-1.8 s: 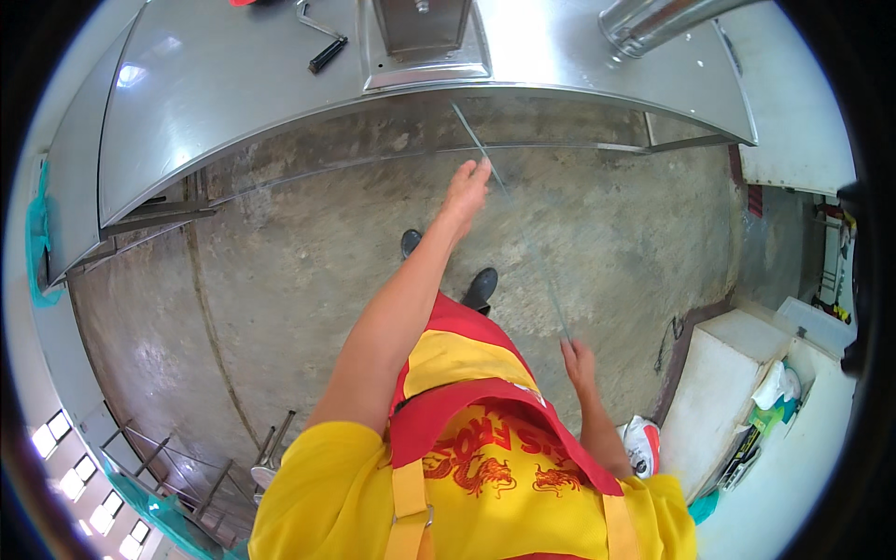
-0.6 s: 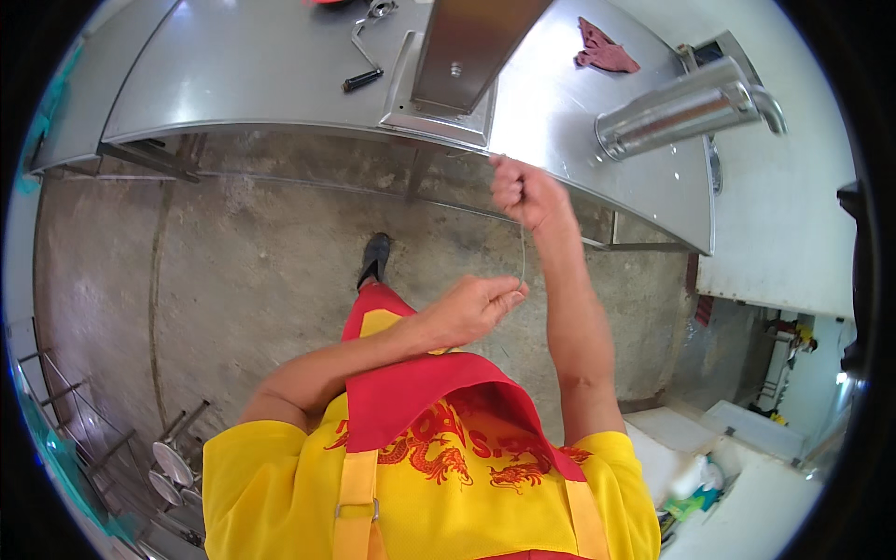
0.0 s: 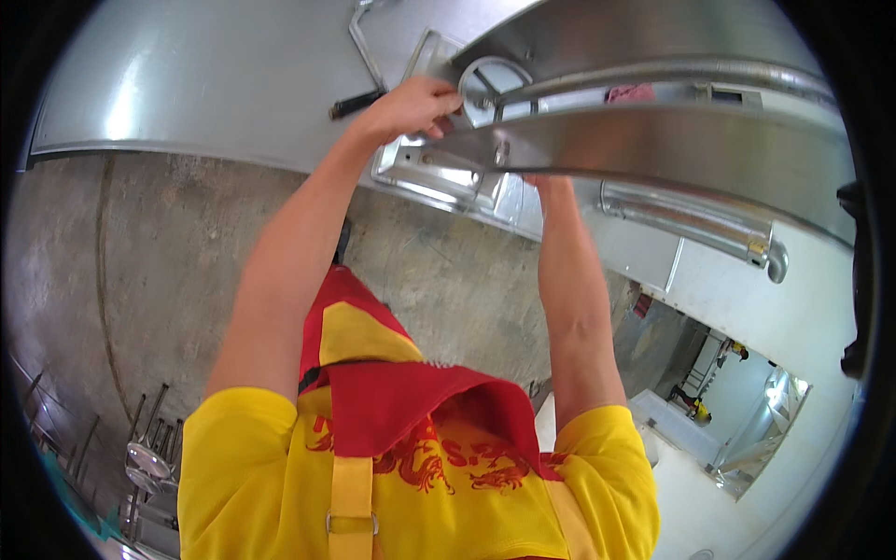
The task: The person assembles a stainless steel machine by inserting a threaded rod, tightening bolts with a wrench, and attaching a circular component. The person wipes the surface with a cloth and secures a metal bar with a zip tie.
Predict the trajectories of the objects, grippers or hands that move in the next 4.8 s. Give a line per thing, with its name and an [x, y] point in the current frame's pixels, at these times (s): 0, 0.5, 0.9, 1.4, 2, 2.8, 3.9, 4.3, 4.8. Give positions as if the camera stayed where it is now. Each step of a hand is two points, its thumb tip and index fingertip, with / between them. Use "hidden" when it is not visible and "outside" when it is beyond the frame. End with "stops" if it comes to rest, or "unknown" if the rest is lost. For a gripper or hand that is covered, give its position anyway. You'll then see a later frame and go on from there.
thin gray-green cord: [498, 284] [471, 254] [452, 233] [373, 171] [368, 287] [445, 294] [421, 281] [367, 321] [413, 198]
left hand: [457, 102]/[458, 103] [487, 136]/[485, 120] [398, 129]/[396, 117] [253, 409]/[254, 416] [217, 452]/[224, 465] [417, 146]/[399, 144] [404, 221]/[415, 228] [412, 243]/[415, 246] [392, 203]/[405, 211]
right hand: [526, 123]/[517, 120] [523, 128]/[515, 123] [535, 141]/[540, 133] [391, 208]/[385, 204] [410, 226]/[403, 237] [467, 421]/[463, 427] [513, 463]/[528, 450] [477, 253]/[478, 244] [471, 184]/[470, 191]

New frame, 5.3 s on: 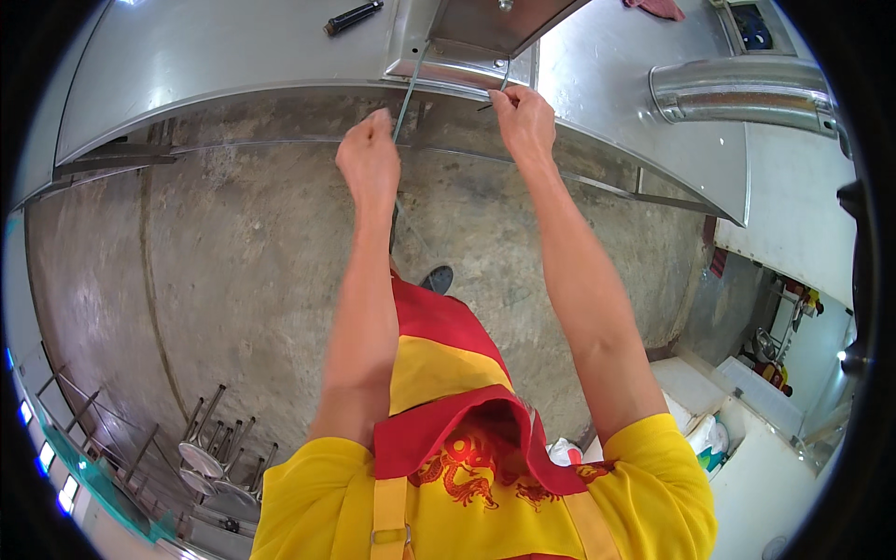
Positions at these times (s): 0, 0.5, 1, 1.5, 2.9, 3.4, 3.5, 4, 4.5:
thin gray-green cord: [406, 105] [497, 67] [464, 130] [525, 170] [546, 145] [530, 180] [518, 180] [446, 155] [428, 173]
left hand: [386, 113]/[388, 127] [448, 181]/[442, 194] [457, 201]/[444, 219] [422, 217]/[435, 220] [520, 129]/[504, 135] [482, 136]/[465, 174] [481, 143]/[465, 181] [403, 176]/[420, 166] [417, 224]/[416, 209]
right hand: [495, 91]/[504, 100] [500, 81]/[504, 87] [469, 169]/[455, 156] [529, 185]/[513, 180] [571, 189]/[558, 185] [538, 198]/[527, 193] [527, 195]/[515, 191] [468, 181]/[458, 165] [443, 182]/[438, 173]

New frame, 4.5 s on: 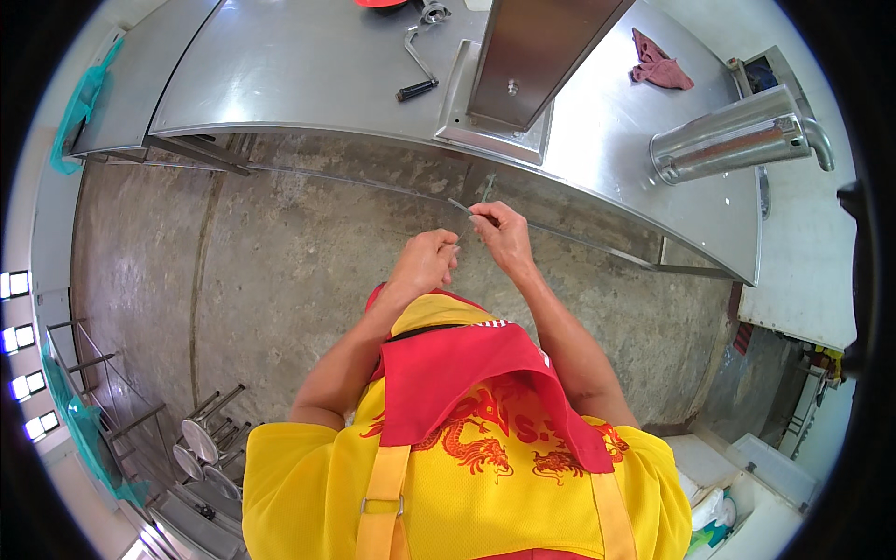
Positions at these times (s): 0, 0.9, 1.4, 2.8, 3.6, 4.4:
thin gray-green cord: [465, 210] [499, 202] [502, 200] [494, 219] [477, 214] [491, 214]
left hand: [452, 245]/[453, 237] [488, 214]/[493, 212] [488, 186]/[492, 183] [491, 203]/[488, 206] [470, 210]/[474, 203] [469, 220]/[480, 209]
right hand: [475, 218]/[473, 211] [510, 206]/[506, 211] [511, 212]/[508, 220] [494, 216]/[493, 223] [483, 225]/[487, 224] [488, 230]/[491, 230]

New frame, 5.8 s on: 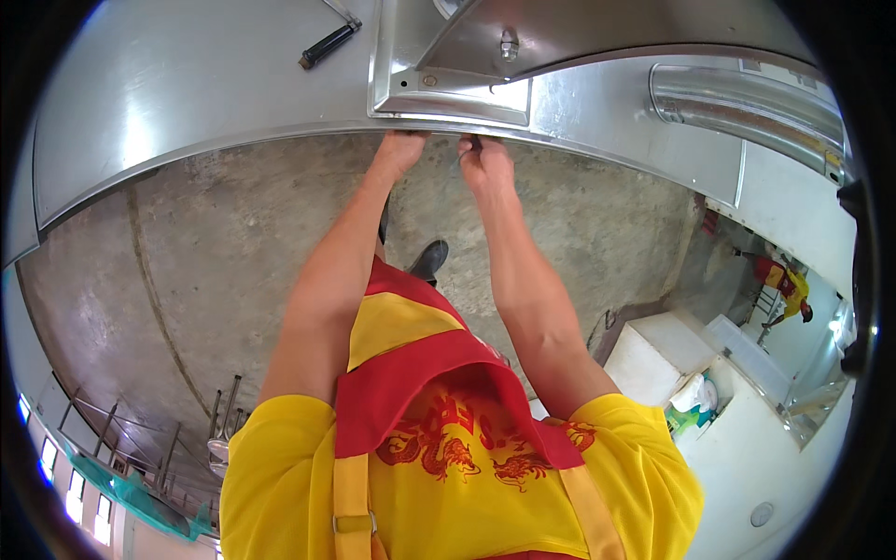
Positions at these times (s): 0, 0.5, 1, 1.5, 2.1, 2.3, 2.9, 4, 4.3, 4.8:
thin gray-green cord: hidden [442, 148] hidden hidden [492, 158] [496, 156] [512, 145] [474, 129] [469, 139] [444, 131]
left hand: [432, 124]/[422, 109] [436, 110]/[430, 97] [436, 105]/[429, 95] [413, 99]/[405, 90] [386, 94]/[380, 88] [384, 99]/[378, 94] [431, 165]/[421, 166] [463, 130]/[468, 119] [461, 131]/[462, 122] [428, 128]/[426, 117]
right hand: [474, 132]/[471, 127] [510, 84]/[492, 76] [506, 81]/[487, 73] [491, 82]/[473, 76] [441, 96]/[442, 83] [443, 105]/[443, 98] [454, 146]/[447, 131] [469, 136]/[477, 151] [468, 132]/[465, 147] [448, 140]/[444, 145]

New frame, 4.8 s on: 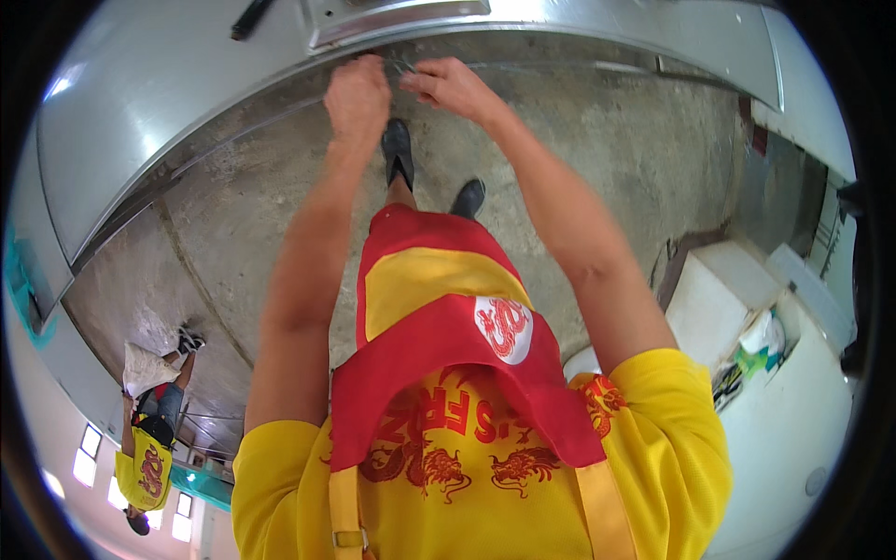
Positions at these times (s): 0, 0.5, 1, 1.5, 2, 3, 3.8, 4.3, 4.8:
thin gray-green cord: [400, 67] [441, 81] [469, 107] [437, 111] [449, 113] [477, 106] [493, 128] [519, 175] [565, 238]
left hand: [380, 68]/[377, 58] [431, 71]/[436, 71] [452, 109]/[459, 114] [443, 134]/[442, 122] [454, 146]/[457, 152] [467, 100]/[481, 112] [467, 119]/[479, 126] [520, 185]/[533, 197] [453, 67]/[459, 65]
right hand: [404, 75]/[406, 83] [450, 86]/[440, 98] [466, 100]/[459, 110] [445, 118]/[439, 123] [444, 109]/[442, 127] [486, 119]/[479, 135] [507, 170]/[498, 177] [544, 241]/[533, 235] [618, 381]/[611, 375]

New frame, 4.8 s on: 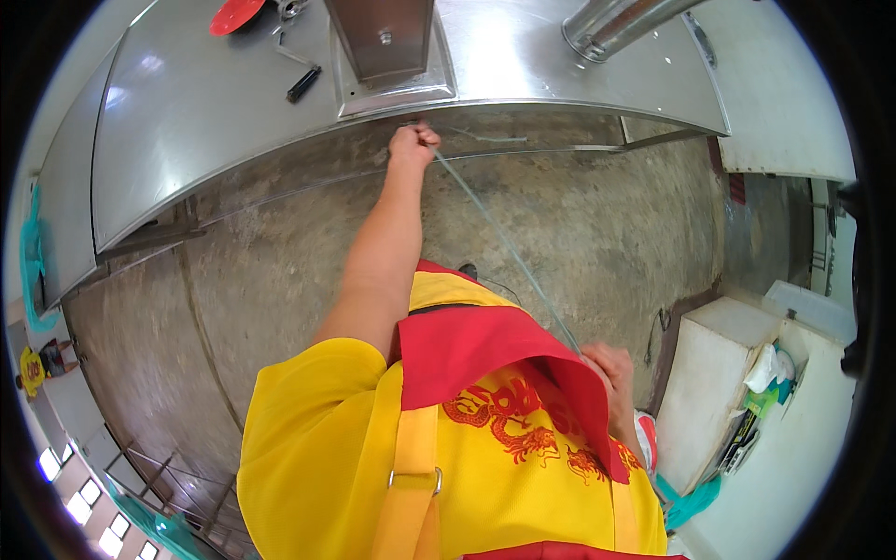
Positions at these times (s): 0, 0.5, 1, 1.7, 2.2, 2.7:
thin gray-green cord: [501, 235] [464, 226] [487, 225] [468, 246] [466, 242] [464, 209]
left hand: [416, 125]/[419, 121] [393, 134]/[401, 132] [371, 136]/[372, 144] [367, 127]/[377, 137] [394, 111]/[397, 119] [393, 133]/[382, 138]
right hand: [575, 360]/[567, 358] [570, 381]/[561, 377] [538, 326]/[532, 326] [539, 331]/[536, 330] [543, 326]/[536, 324] [584, 350]/[572, 351]

